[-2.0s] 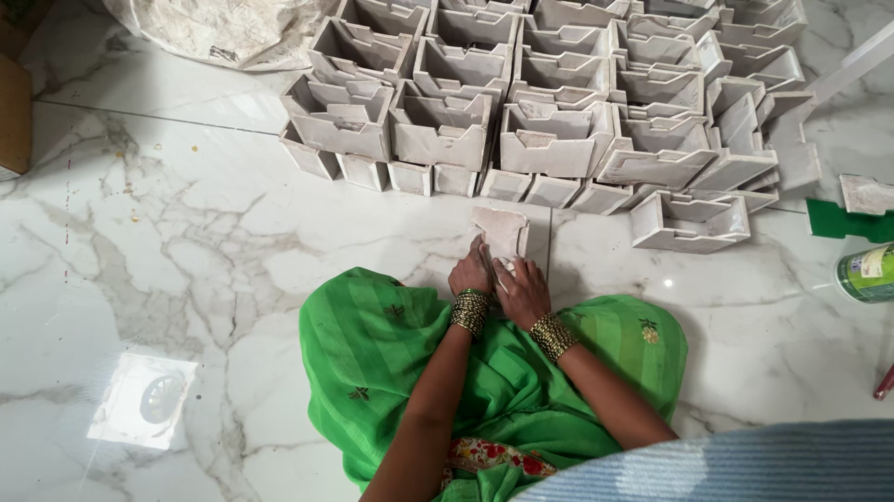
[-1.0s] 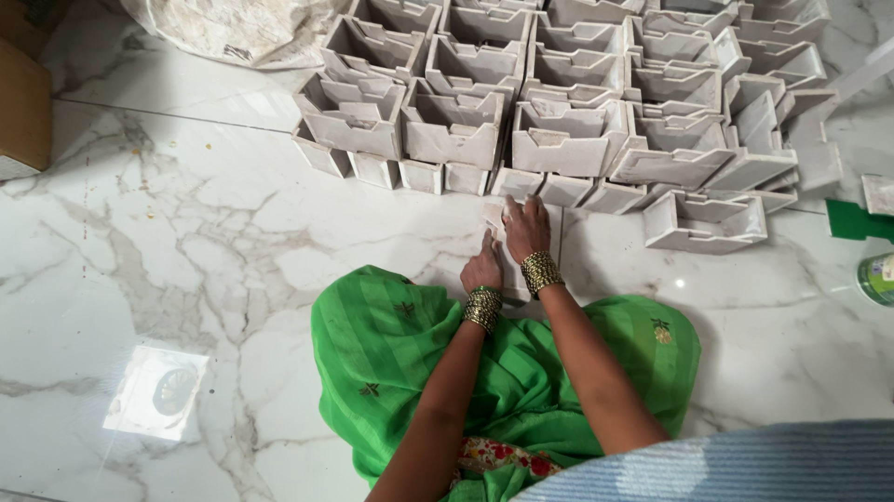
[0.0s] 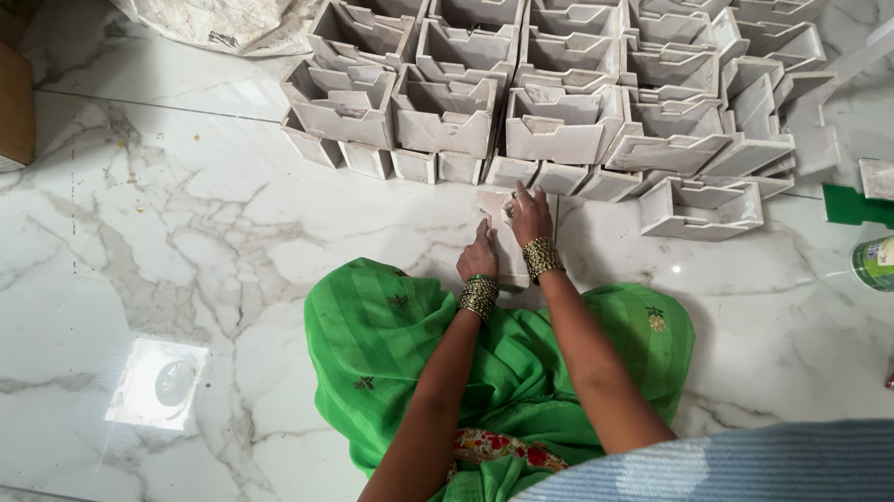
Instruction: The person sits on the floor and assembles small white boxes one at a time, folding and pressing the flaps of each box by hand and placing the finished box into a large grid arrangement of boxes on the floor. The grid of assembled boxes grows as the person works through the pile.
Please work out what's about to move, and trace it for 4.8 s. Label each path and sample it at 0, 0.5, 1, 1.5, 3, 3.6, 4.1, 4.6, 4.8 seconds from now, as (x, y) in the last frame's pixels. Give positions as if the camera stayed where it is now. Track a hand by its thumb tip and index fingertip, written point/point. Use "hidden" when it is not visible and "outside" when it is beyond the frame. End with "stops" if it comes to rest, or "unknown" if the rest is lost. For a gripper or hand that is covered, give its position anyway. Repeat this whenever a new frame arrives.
small white notched box: (508, 243) (509, 228) (503, 238) (494, 232) (504, 233) (579, 224) (581, 223) (596, 213) (609, 215)
small grey rag: (510, 209) (522, 249) (518, 265) (512, 266) (565, 258) (566, 262) hidden hidden hidden
left hand: (494, 224)/(485, 211) (494, 217)/(488, 209) (497, 221)/(494, 208) (495, 223)/(485, 208) (459, 193)/(452, 171) (541, 259)/(529, 216) (544, 286)/(539, 229) stops
right hand: (506, 188)/(513, 158) (513, 243)/(532, 217) (498, 268)/(524, 222) (497, 274)/(520, 231) (548, 255)/(551, 240) (559, 239)/(578, 234) (548, 252)/(573, 229) (555, 228)/(583, 216) (567, 224)/(596, 214)

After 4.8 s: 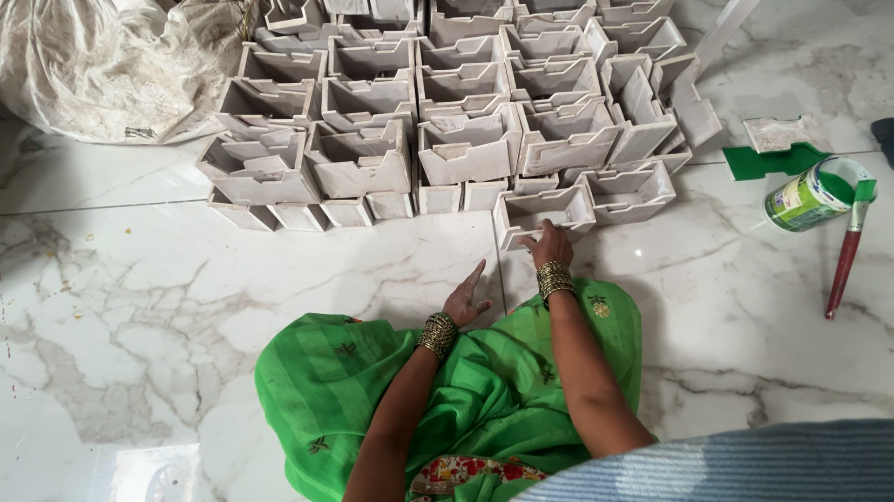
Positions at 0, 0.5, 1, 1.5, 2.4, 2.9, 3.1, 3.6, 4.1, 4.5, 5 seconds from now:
small white notched box: (469, 146) (469, 146) (469, 146) (466, 146) (430, 259) (432, 261) (431, 261) (427, 265) (429, 269) stops
small grey rag: hidden hidden hidden hidden hidden (482, 288) (479, 289) (484, 296) (479, 259) (480, 281) (471, 258)
left hand: (501, 302)/(488, 249) (486, 293)/(485, 249) (470, 168)/(484, 133) (465, 151)/(469, 139) (431, 266)/(440, 264) (450, 269)/(458, 255) (449, 272)/(456, 260) (453, 269)/(452, 273) (456, 274)/(455, 278) (454, 275)/(455, 275) (458, 280)/(458, 282)
right hand: (512, 234)/(537, 219) (511, 233)/(540, 207) (472, 312)/(482, 249) (473, 314)/(482, 249) (477, 300)/(482, 244) (467, 295)/(473, 257) (467, 299)/(471, 263) (470, 300)/(469, 270) (457, 247)/(473, 222) (465, 252)/(468, 239) (457, 263)/(470, 229)

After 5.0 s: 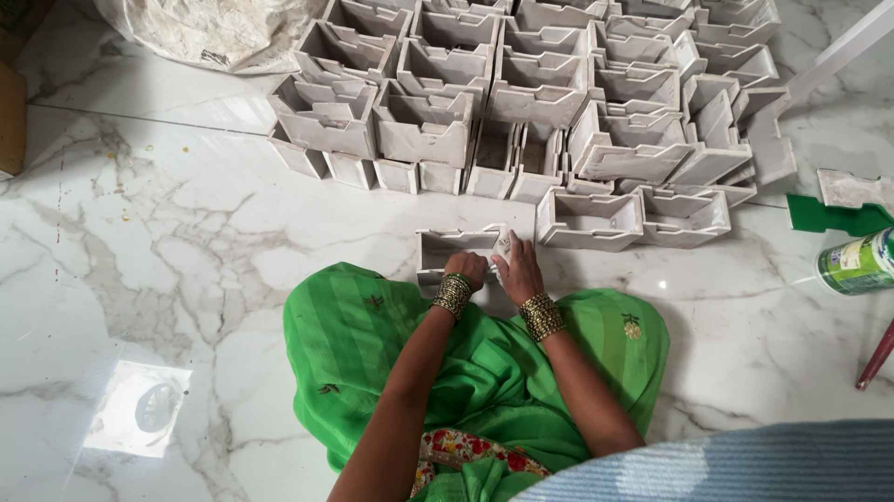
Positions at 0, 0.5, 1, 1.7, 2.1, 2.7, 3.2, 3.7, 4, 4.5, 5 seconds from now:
small white notched box: (461, 252) (462, 255) (467, 252) (472, 251) (471, 251) (467, 251) (474, 232) (459, 224) (458, 227) (453, 231) (475, 244)
small grey rag: (503, 248) (502, 221) (508, 234) (515, 237) (506, 210) (518, 274) (510, 265) (474, 230) (472, 238) (471, 260) (466, 232)
left hand: (483, 268)/(482, 270) (487, 267)/(489, 268) (488, 266)/(491, 268) (491, 265)/(491, 267) (494, 267)/(496, 269) (491, 262)/(492, 267) (484, 217)/(467, 237) (421, 212)/(455, 217) (418, 213)/(450, 216) (399, 219)/(436, 218) (439, 207)/(465, 226)
right hand: (487, 251)/(509, 219) (484, 216)/(503, 194) (494, 229)/(513, 222) (502, 228)/(519, 231) (497, 199)/(506, 199) (532, 234)/(528, 235) (516, 243)/(529, 225) (463, 236)/(479, 218) (454, 247)/(473, 225) (461, 263)/(467, 250) (463, 247)/(466, 221)

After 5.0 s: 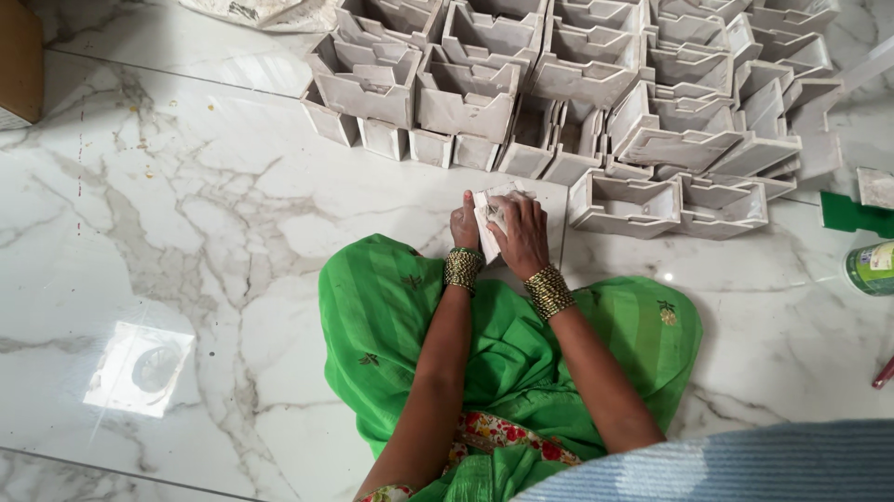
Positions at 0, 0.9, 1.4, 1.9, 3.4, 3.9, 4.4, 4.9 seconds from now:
small grey rag: (493, 211) (488, 204) (490, 214) (500, 244) (516, 196) (522, 242) (525, 253) (524, 197)
left hand: (465, 183)/(490, 205) (478, 180)/(478, 182) (483, 180)/(479, 178) (486, 187)/(476, 160) (488, 185)/(478, 155) (490, 186)/(483, 157) (487, 174)/(489, 167) (486, 170)/(488, 190)
right hand: (489, 225)/(495, 199) (485, 202)/(487, 198) (488, 215)/(490, 211) (498, 246)/(501, 241) (510, 200)/(513, 197) (518, 241)/(521, 236) (520, 252)/(522, 249) (519, 199)/(528, 192)

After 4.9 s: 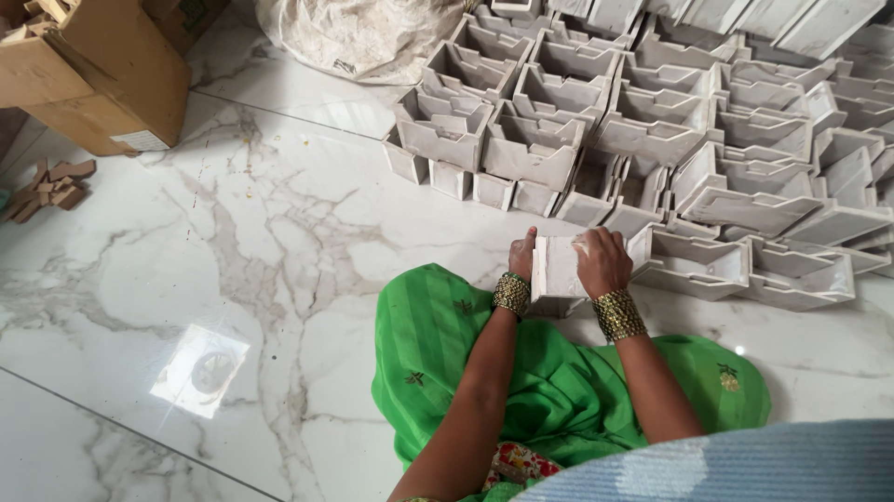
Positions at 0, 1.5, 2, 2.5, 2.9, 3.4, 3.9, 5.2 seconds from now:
small white notched box: (560, 271) (555, 272) (539, 273) (526, 267) (521, 268) (519, 269) (519, 270) (505, 250)
small grey rag: (580, 245) (587, 283) (567, 298) (563, 306) (571, 300) (561, 307) (566, 279) (574, 309)
left hand: (544, 215)/(544, 235) (530, 217)/(537, 253) (506, 224)/(537, 242) (495, 222)/(527, 228) (491, 220)/(528, 228) (491, 222)/(523, 227) (494, 224)/(529, 229) (453, 229)/(476, 234)
right hand: (575, 247)/(584, 241) (585, 273)/(597, 274) (568, 275)/(578, 277) (567, 273)/(571, 273) (573, 274)/(581, 276) (558, 273)/(565, 273) (555, 274)/(560, 264) (579, 269)/(579, 266)

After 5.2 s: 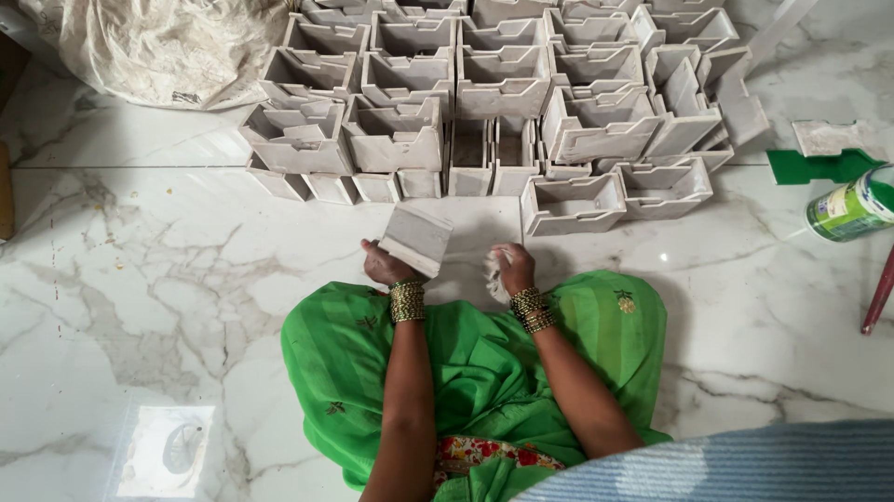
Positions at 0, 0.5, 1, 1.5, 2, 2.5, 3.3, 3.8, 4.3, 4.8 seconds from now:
small white notched box: (416, 240) (424, 252) (435, 253) (438, 244) (473, 188) (492, 138) (498, 130) stops
small white notched box: (394, 135) (394, 135) (394, 135) (394, 135) (394, 135) (394, 135) (394, 135) (394, 132) (394, 141) (435, 205)
small grey rag: (496, 276) (493, 295) (484, 300) (524, 284) (526, 293) (521, 296) (516, 297) (515, 299) (516, 295) (518, 287)
left hand: (357, 236)/(385, 232) (467, 231)/(461, 242) (486, 244)/(472, 241) (443, 250)/(444, 241) (482, 209)/(485, 204) (496, 146)/(502, 148) (476, 142)/(498, 105) (398, 140)/(407, 126) (406, 157)/(406, 147) (458, 228)/(443, 229)
right hand: (489, 238)/(489, 234) (472, 256)/(480, 258) (471, 287)/(478, 267) (504, 262)/(517, 247) (506, 266)/(517, 255) (496, 268)/(506, 256) (495, 272)/(503, 261) (494, 279)/(502, 264) (496, 276)/(502, 262) (497, 263)/(505, 250)

